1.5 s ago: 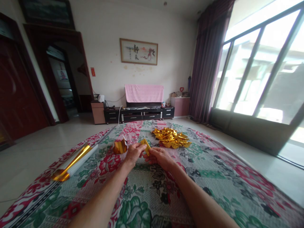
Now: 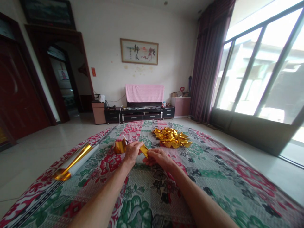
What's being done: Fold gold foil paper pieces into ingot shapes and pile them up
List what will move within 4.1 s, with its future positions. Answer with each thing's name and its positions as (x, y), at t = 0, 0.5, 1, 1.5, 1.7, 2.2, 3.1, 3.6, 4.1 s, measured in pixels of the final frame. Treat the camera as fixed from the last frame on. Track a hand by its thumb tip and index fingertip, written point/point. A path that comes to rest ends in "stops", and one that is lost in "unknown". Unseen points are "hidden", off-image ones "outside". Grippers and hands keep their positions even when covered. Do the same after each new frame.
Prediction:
small gold foil paper piece: (144, 151) (144, 150) (146, 154) (149, 150) (149, 147) (148, 145) (147, 145) (146, 148) (148, 146)
left hand: (143, 142)/(143, 146) (144, 141)/(143, 146) (147, 144)/(145, 149) (146, 143)/(146, 144) (145, 142)/(145, 142) (145, 143)/(145, 142) (146, 144)/(146, 140) (143, 146)/(144, 143) (145, 143)/(144, 143)
right hand: (148, 152)/(145, 157) (147, 151)/(144, 156) (149, 150)/(144, 153) (152, 146)/(147, 149) (152, 145)/(148, 147) (154, 145)/(149, 146) (153, 148)/(150, 144) (151, 148)/(148, 146) (151, 150)/(148, 145)

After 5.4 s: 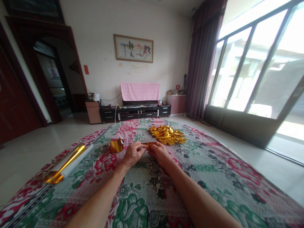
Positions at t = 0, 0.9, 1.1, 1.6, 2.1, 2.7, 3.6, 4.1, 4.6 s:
left hand: (146, 149)/(148, 148) (146, 147)/(146, 146) (146, 147)/(146, 145) (143, 153)/(147, 150) (144, 149)/(145, 141) (144, 145)/(147, 144) (146, 145)/(145, 146) stops
right hand: (149, 144)/(148, 143) (150, 144)/(148, 142) (150, 144)/(148, 142) (149, 148)/(148, 148) (147, 148)/(146, 150) (148, 147)/(147, 147) (145, 147)/(144, 146) (145, 148)/(144, 147) (146, 148)/(145, 148)

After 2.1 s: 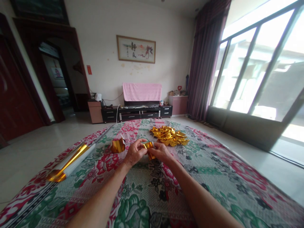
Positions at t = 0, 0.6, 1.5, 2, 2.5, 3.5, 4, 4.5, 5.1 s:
left hand: (146, 150)/(147, 142) (146, 146)/(149, 145) (148, 145)/(146, 147) (148, 146)/(145, 147) (148, 146)/(145, 148) (147, 145)/(145, 147) stops

